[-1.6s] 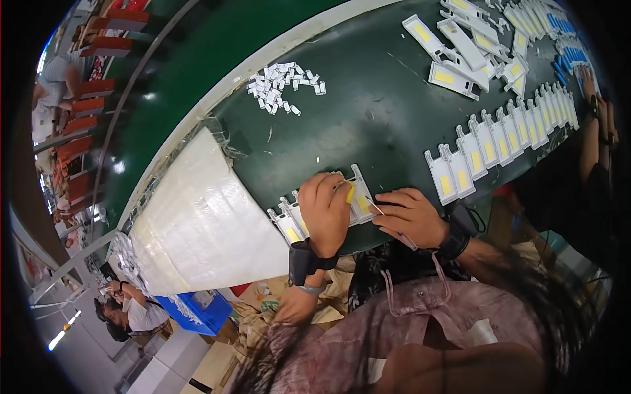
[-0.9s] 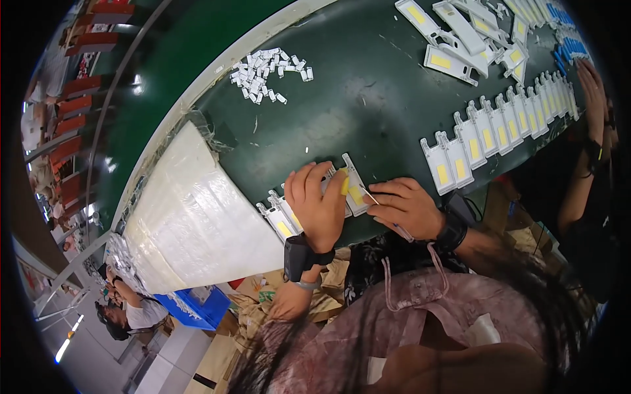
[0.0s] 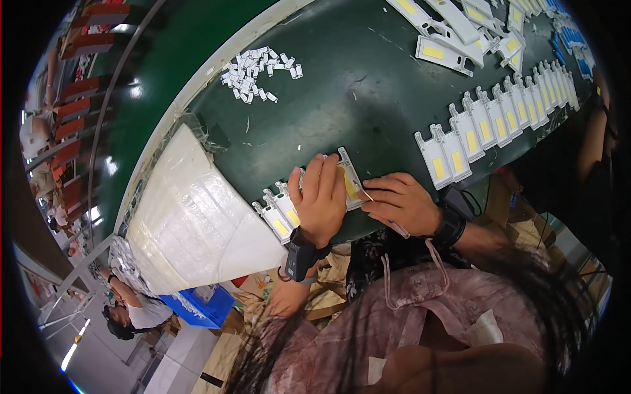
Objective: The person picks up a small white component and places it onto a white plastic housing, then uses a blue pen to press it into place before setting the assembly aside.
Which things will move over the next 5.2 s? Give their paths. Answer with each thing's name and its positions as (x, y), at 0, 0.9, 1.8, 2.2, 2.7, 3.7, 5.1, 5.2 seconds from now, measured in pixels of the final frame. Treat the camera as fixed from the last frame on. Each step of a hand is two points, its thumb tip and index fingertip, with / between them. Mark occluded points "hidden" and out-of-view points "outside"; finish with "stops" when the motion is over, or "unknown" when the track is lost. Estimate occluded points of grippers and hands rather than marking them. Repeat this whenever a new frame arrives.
left hand: (338, 182)/(338, 170) (336, 182)/(338, 168) (352, 174)/(353, 159) (341, 183)/(342, 167) (338, 184)/(341, 171) (337, 182)/(339, 171) (355, 174)/(347, 152) (356, 174)/(348, 151)
right hand: (375, 216)/(367, 207) (373, 216)/(365, 207) (383, 204)/(375, 199) (378, 211)/(369, 206) (378, 214)/(368, 207) (376, 214)/(367, 208) (398, 181)/(386, 180) (399, 180)/(386, 177)

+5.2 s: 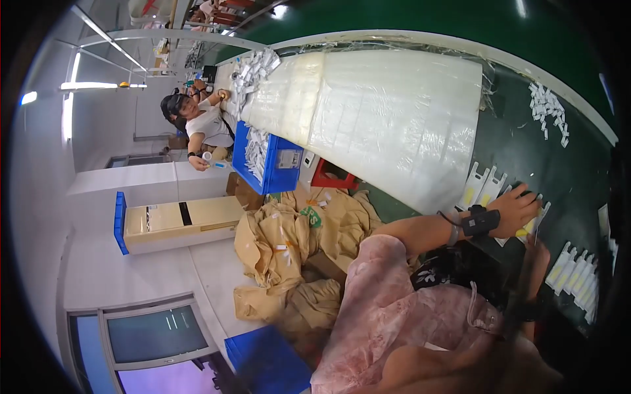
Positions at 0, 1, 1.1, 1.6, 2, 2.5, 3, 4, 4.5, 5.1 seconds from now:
blue pen-like tool with clear handle: hidden hidden hidden (489, 311) (479, 288) hidden hidden hidden (496, 255) (529, 266)
left hand: (523, 225)/(535, 209) (533, 215)/(539, 204) (533, 214)/(539, 205) (495, 209)/(505, 191) (336, 161)/(323, 148) (242, 120)/(237, 124) (207, 99)/(211, 92) (383, 115)/(389, 112) (457, 209)/(471, 201) (487, 194)/(502, 188)
right hand: (529, 256)/(528, 246) (532, 249)/(534, 240) (532, 250)/(534, 241) (482, 307)/(490, 302) (470, 284)/(475, 279) (438, 194)/(440, 198) (420, 183)/(426, 187) (422, 193)/(428, 193) (495, 239)/(495, 237) (534, 250)/(527, 249)

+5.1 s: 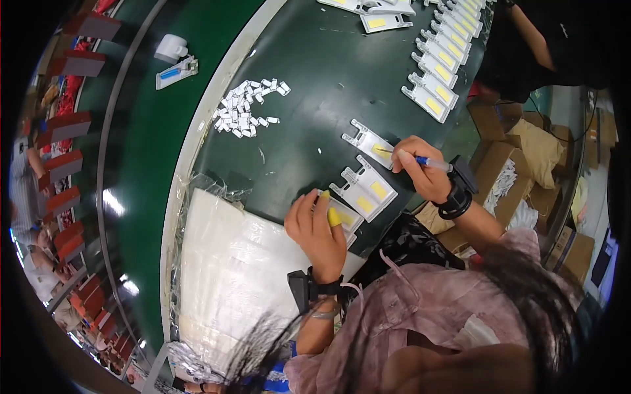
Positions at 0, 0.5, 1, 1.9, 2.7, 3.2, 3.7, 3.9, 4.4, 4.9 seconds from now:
blue pen-like tool with clear handle: (421, 161) (415, 143) (419, 158) (415, 145) (399, 150) (407, 147) stops
left hand: (334, 214)/(328, 195) (374, 169)/(364, 150) (361, 154)/(359, 143) (360, 163)/(362, 146) (357, 158)/(354, 150) (350, 154)/(348, 143) (356, 157)/(355, 147) (352, 157)/(353, 145) (350, 155)/(353, 145) (357, 153)/(356, 146)
right hand: (403, 153)/(400, 161) (392, 138)/(389, 144) (397, 152)/(391, 152) (393, 143)/(390, 146) (382, 149)/(379, 148) (388, 143)/(386, 146) stops

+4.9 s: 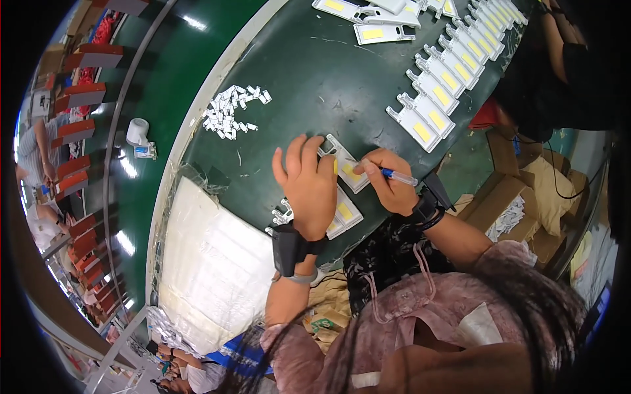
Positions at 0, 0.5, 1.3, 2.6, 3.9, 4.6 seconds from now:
blue pen-like tool with clear handle: (386, 172) (385, 174) (397, 172) (378, 169) (377, 171) (371, 168)
left hand: (333, 169)/(332, 161) (333, 166)/(331, 157) (345, 178)/(335, 161) (352, 177)/(339, 158) stops
right hand: (368, 165)/(364, 166) (366, 166)/(362, 167) (375, 165)/(369, 169) (356, 159)/(358, 155) (353, 160)/(356, 157) (344, 162)/(349, 158)

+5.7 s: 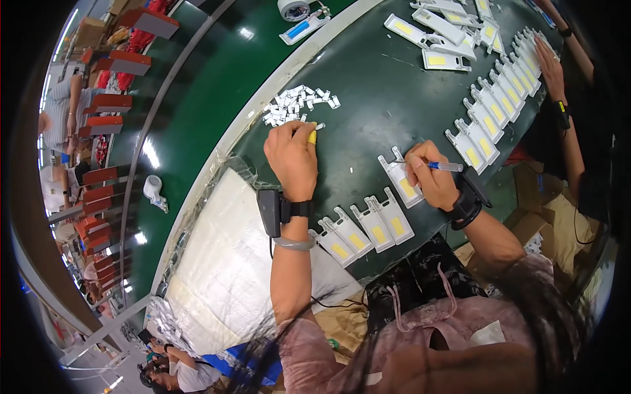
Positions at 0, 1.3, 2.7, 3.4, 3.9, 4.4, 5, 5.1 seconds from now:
blue pen-like tool with clear handle: (434, 165) (435, 254) (451, 230) (429, 219) (431, 224) (430, 233) stops
left hand: (311, 135)/(313, 125) (377, 223)/(379, 214) (387, 235)/(385, 211) (391, 228)/(387, 211) stops
right hand: (414, 158)/(414, 165) (414, 245)/(412, 244) (430, 220)/(423, 224) (409, 209)/(409, 209) (409, 214)/(411, 211) (408, 218)/(411, 214) stops

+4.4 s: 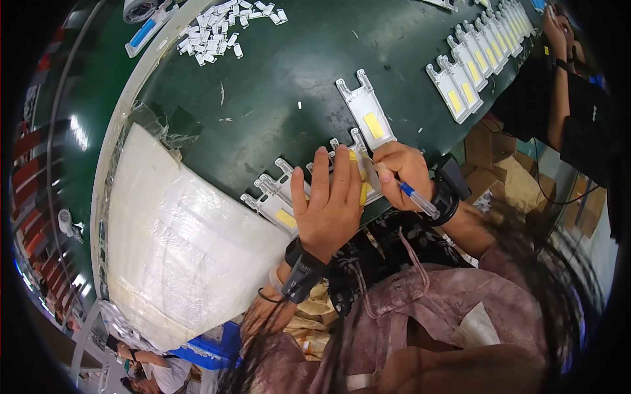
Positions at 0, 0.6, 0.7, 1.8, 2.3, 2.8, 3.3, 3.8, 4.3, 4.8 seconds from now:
right hand: (376, 170)/(379, 164) (374, 172)/(376, 169) (373, 172)/(376, 169) (372, 172)/(374, 170) (370, 171)/(372, 169) (372, 174)/(374, 171) (370, 172)/(372, 170) (367, 176)/(370, 176) (363, 173)/(365, 169) (365, 173)/(367, 175)

